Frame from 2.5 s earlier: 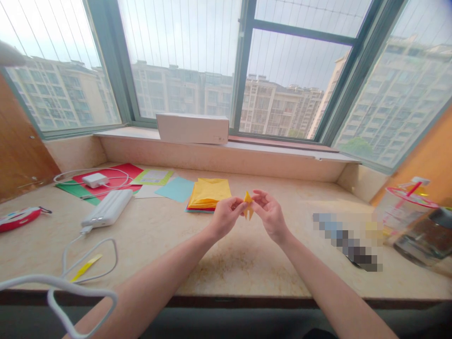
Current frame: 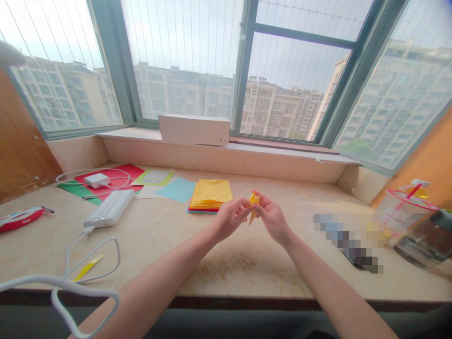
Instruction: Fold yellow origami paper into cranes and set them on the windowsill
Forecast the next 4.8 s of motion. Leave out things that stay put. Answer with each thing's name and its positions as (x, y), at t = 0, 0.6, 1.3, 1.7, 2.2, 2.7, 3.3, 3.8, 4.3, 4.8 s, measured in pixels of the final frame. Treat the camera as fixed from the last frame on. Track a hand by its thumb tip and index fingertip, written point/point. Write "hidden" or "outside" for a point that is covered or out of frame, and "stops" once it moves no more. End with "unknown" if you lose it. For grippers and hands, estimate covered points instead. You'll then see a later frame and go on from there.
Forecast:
left hand: (254, 209)/(252, 211) (252, 210)/(246, 213) (251, 205)/(249, 210) (252, 206)/(249, 211) (253, 209)/(251, 212) (252, 207)/(252, 215) (250, 204)/(248, 202) (245, 199)/(244, 201) (247, 201)/(246, 203) (249, 205)/(247, 203)
right hand: (253, 205)/(251, 190) (253, 204)/(251, 193) (253, 202)/(252, 198) (254, 201)/(252, 201) (253, 203)/(251, 203) (254, 202)/(253, 207) (257, 198)/(257, 201) (251, 204)/(252, 202) (248, 208)/(244, 202) (252, 204)/(246, 206)

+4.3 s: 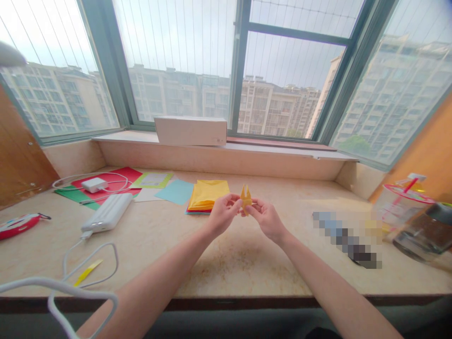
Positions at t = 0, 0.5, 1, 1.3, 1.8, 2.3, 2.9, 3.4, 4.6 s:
yellow origami paper crane: (246, 200) (247, 202) (244, 197) (247, 199) (248, 202) (249, 202) (245, 202) (243, 209) (241, 208)
right hand: (246, 208)/(242, 202) (250, 203)/(244, 206) (245, 207)/(244, 200) (252, 202)/(250, 196) (254, 203)/(253, 199) (255, 203)/(254, 201) (252, 206)/(252, 206) (251, 208)/(250, 208) (250, 207)/(250, 208)

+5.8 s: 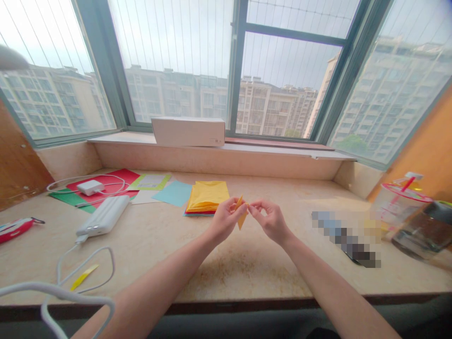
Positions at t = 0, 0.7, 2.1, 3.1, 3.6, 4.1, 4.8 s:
yellow origami paper crane: (242, 212) (241, 213) (248, 200) (253, 203) (255, 200) stops
right hand: (249, 208)/(248, 211) (249, 208)/(248, 212) (256, 200)/(254, 202) (261, 196)/(260, 192) (267, 193)/(268, 188) (267, 193)/(268, 188) (266, 192)/(262, 193)

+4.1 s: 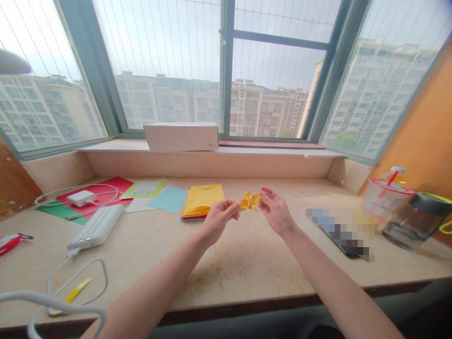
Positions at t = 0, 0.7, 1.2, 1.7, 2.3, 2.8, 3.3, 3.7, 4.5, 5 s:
yellow origami paper crane: (249, 202) (249, 201) (252, 203) (239, 195) (246, 198) (241, 209) (240, 211) (241, 209) (248, 211) (248, 207)
left hand: (240, 204)/(239, 210) (239, 206)/(239, 210) (244, 209)/(242, 214) (234, 201)/(232, 203) (239, 204)/(237, 208) (238, 204)/(238, 206) (239, 207)/(237, 206) (239, 207)/(237, 208) (242, 208)/(240, 207) (248, 214)/(246, 224)
right hand: (261, 194)/(262, 189) (260, 194)/(257, 194) (261, 194)/(262, 196) (255, 197)/(253, 198) (255, 198)/(253, 202) (250, 205)/(247, 210) (247, 208)/(245, 210) (252, 203)/(248, 205) (253, 199)/(252, 207) (253, 199)/(251, 205)

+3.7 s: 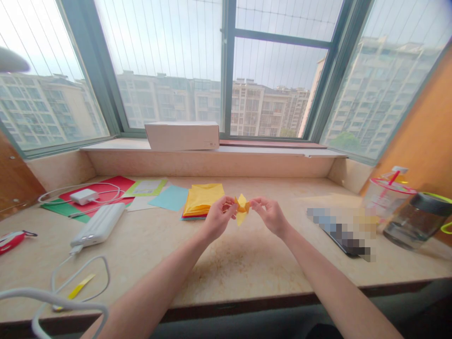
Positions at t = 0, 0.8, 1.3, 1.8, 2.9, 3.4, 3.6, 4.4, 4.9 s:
yellow origami paper crane: (242, 208) (249, 210) (248, 205) (250, 205) (245, 193) (241, 200) (242, 203) (244, 207) (244, 207)
left hand: (239, 206)/(237, 207) (243, 206)/(240, 206) (249, 213)/(247, 223) (248, 212)/(248, 220) (228, 195)/(223, 191) (236, 203)/(236, 203) (232, 202)/(234, 201) (237, 205)/(236, 205) (235, 203)/(236, 206)

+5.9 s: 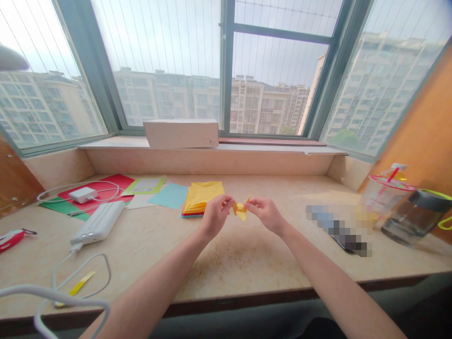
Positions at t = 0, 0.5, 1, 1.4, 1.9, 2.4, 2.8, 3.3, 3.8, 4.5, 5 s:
yellow origami paper crane: (240, 209) (242, 207) (245, 209) (242, 205) (251, 195) (258, 203) (259, 204) (259, 204) (258, 204) (282, 174) (286, 177)
left hand: (234, 201)/(235, 206) (235, 202)/(236, 207) (237, 204)/(237, 209) (235, 201)/(235, 206) (231, 199)/(232, 203) (233, 203)/(233, 211) (234, 204)/(233, 212) (235, 205)/(232, 215) (235, 206)/(230, 216) (238, 215)/(236, 224) unknown
right hand: (245, 205)/(244, 209) (250, 199)/(246, 202) (253, 196)/(250, 199) (249, 200)/(248, 198) (259, 193)/(258, 193) (265, 199)/(263, 198) (270, 199)/(266, 194) (267, 194)/(266, 193) (261, 197)/(261, 198) (286, 169)/(285, 171) (289, 172)/(289, 175)

